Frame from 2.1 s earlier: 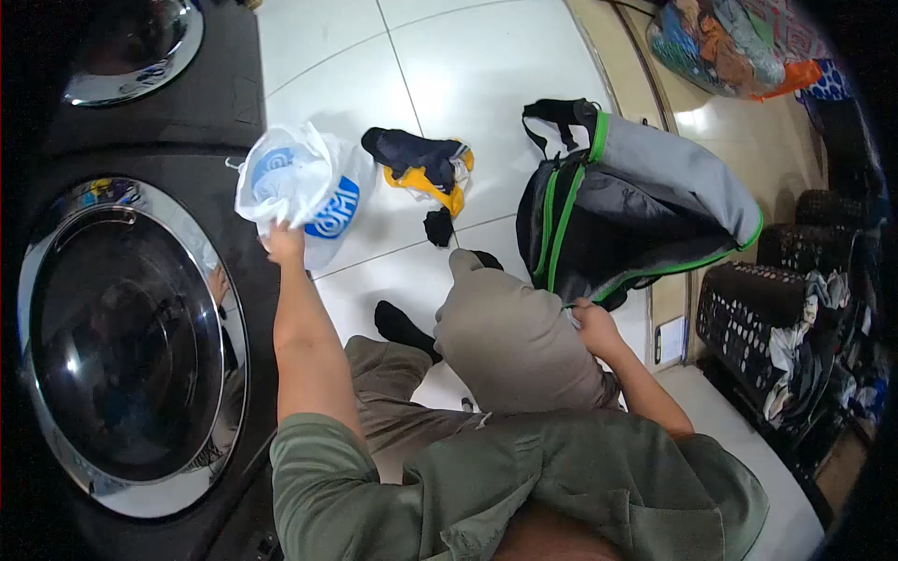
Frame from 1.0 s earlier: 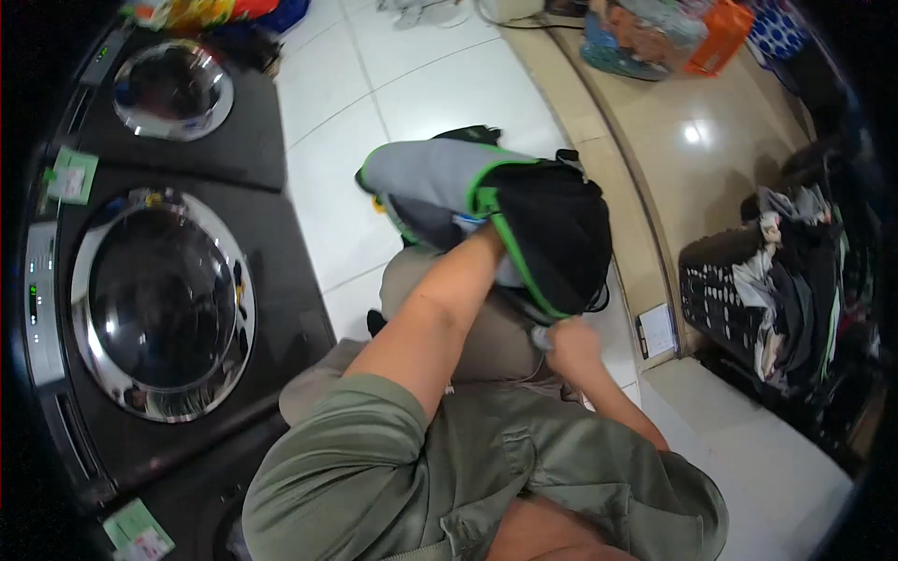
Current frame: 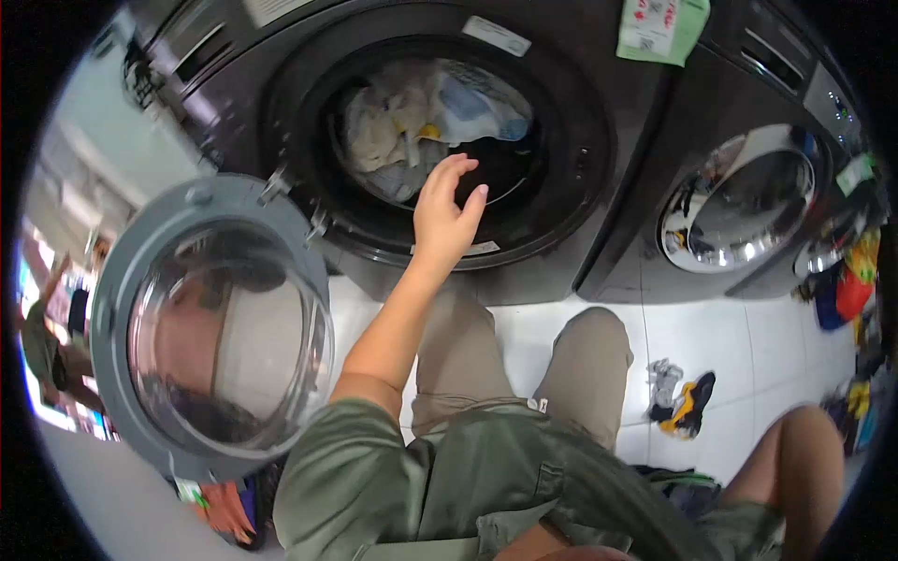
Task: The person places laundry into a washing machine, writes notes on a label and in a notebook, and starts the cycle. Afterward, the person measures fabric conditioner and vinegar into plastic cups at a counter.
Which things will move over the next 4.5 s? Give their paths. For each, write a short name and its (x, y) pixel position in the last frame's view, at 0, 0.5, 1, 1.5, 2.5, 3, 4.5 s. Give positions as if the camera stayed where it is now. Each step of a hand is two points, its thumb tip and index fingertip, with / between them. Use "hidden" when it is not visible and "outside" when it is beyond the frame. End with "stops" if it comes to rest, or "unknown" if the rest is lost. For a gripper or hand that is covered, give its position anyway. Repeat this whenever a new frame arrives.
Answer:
purple pen: outside outside outside outside (799, 504) hidden hidden
left hand: (480, 188)/(472, 164) (544, 245)/(545, 227) (691, 362)/(699, 346) (697, 278)/(702, 266) (753, 305)/(762, 298) (642, 323)/(644, 322) (881, 284)/(877, 282)

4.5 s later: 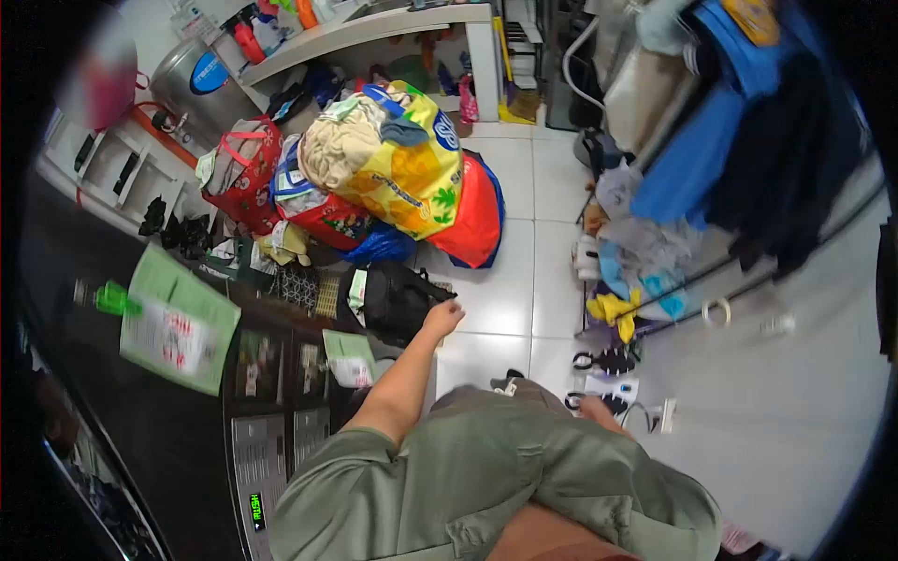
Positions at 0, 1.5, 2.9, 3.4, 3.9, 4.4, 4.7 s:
clear plastic measuring cup: hidden hidden (369, 535) outside outside outside outside
left hand: (463, 312)/(457, 309) (508, 217)/(519, 229) (484, 551)/(489, 545) outside outside outside outside
right hand: (577, 400)/(578, 406) outside (387, 534)/(358, 541) outside outside outside outside

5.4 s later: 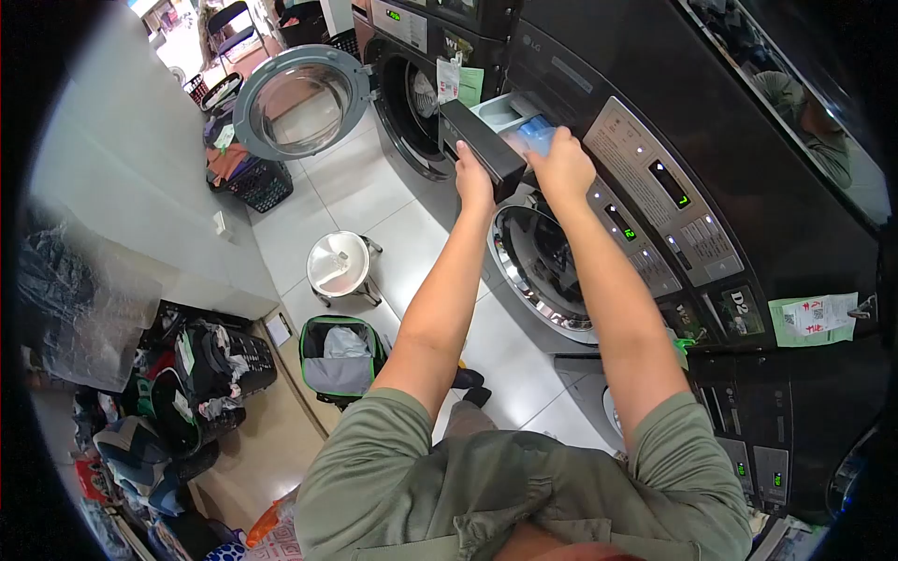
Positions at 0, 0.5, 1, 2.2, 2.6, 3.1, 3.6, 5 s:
clear plastic measuring cup: (536, 136) (574, 259) (636, 415) outside outside outside hidden hidden
washer detergent drawer: (487, 143) (507, 136) (539, 139) hidden hidden hidden hidden (525, 131)
left hand: (456, 142)/(479, 148) (479, 132)/(500, 134) (532, 108)/(537, 123) (675, 529)/(671, 522) (688, 513)/(688, 508) (675, 554)/(667, 556) outside (380, 453)/(377, 457)
right hand: (530, 154)/(560, 140) (560, 264)/(585, 256) (624, 420)/(638, 418) outside outside outside (725, 559)/(726, 560) (564, 406)/(567, 407)

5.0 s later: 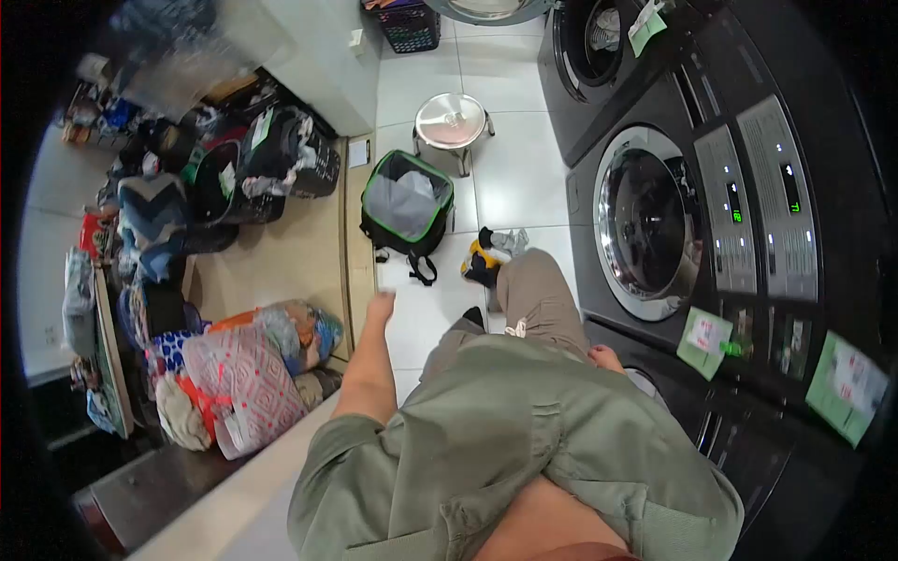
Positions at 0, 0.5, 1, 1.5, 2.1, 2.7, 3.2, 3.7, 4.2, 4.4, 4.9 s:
purple pen: hidden hidden hidden hidden (482, 207) (591, 65) (619, 39) stops
left hand: (396, 291)/(389, 295) (447, 86)/(440, 97) (527, 47)/(530, 47) (531, 108)/(537, 110) (591, 15)/(594, 9) (628, 27)/(629, 25) (630, 2)/outside (635, 4)/outside (638, 10)/(642, 3) stops
right hand: (585, 350)/(586, 354) (582, 188)/(586, 199) (553, 204)/(547, 210) (464, 198)/(460, 203) (484, 203)/(485, 213) (598, 66)/(604, 62) (630, 35)/(633, 35) (634, 28)/(638, 30) (641, 25)/(636, 27) stops

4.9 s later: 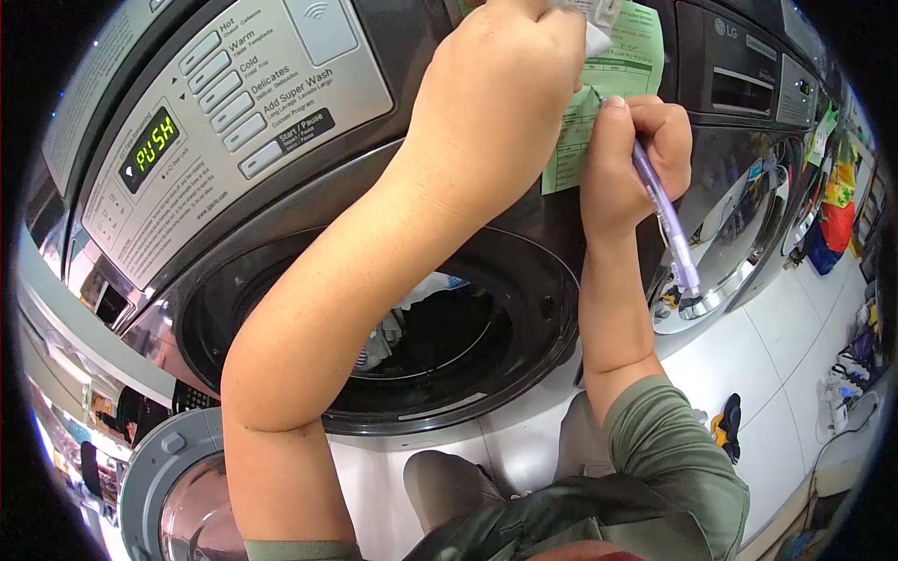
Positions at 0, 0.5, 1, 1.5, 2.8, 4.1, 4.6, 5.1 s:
purple pen: (652, 189) (684, 197) (710, 53) (678, 29) (652, 221) (655, 217) (653, 227) (698, 348)
white receipt with red writing: (593, 31) (590, 14) (593, 40) (596, 65) (593, 74) (598, 72) (599, 73) (612, 171)
green paper order slip: (610, 81) (610, 81) (629, 118) (641, 140) (625, 122) stops
white clothespin clip: (608, 11) (608, 11) outside hidden (633, 45) (633, 45) (633, 45) hidden
left hand: (569, 69)/(578, 23) (596, 103)/(605, 51) (583, 101)/(604, 75) (594, 124)/(610, 110) (579, 144)/(594, 91) (575, 136)/(595, 85) (577, 131)/(601, 81) (585, 194)/(622, 142)
right hand: (617, 102)/(622, 124) (664, 114)/(680, 127) outside outside (620, 144)/(635, 164) (633, 139)/(639, 162) (628, 141)/(637, 168) (691, 317)/(689, 309)

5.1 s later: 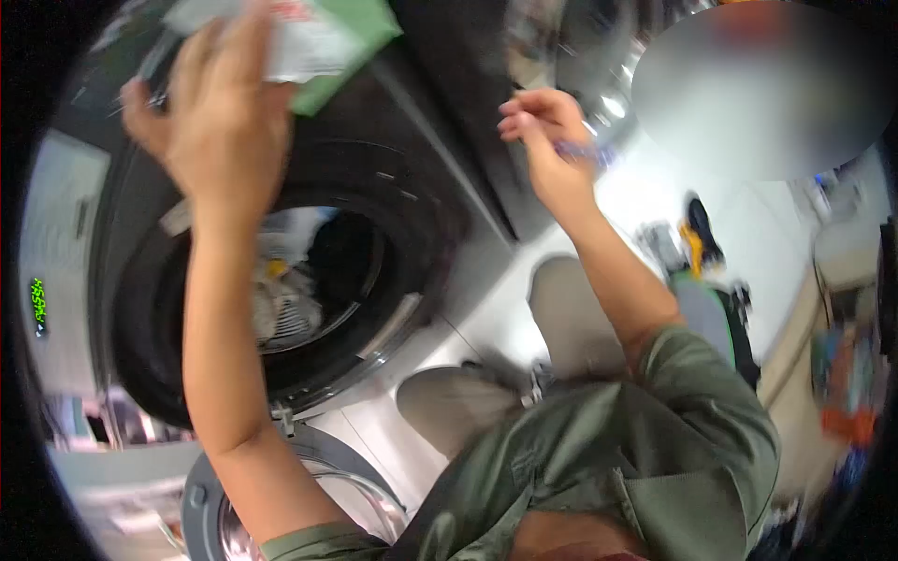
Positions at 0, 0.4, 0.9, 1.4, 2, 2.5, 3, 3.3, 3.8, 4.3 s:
white plastic bag with blue print: hidden hidden hidden (751, 375) (769, 442) hidden hidden hidden hidden hidden
black and grey backpack with green trim: (716, 323) (716, 323) (726, 345) (759, 374) (748, 417) (819, 312) (801, 324) stops
purple pen: (572, 147) (624, 274) (615, 297) stops
light grey sock: hidden (664, 248) (664, 248) (664, 248) (664, 248) (664, 248) (664, 248) (664, 247) (560, 275) (571, 258)
light grey sock: hidden (652, 231) (652, 231) (652, 231) (652, 231) (652, 231) (652, 231) (652, 230) (618, 231) (622, 224)
left hand: (282, 78)/(260, 18) (546, 279)/(547, 252) (574, 320)/(571, 306) (586, 323)/(581, 310) (605, 315)/(596, 300) (543, 302)/(531, 284) (557, 305)/(547, 293) (608, 264)/(604, 264) (566, 262)/(539, 251) (593, 273)/(580, 251)
right hand: (525, 113)/(517, 107) (624, 283)/(626, 287) (701, 341)/(700, 318) (766, 416)/(765, 413) (785, 454)/(791, 447) unknown

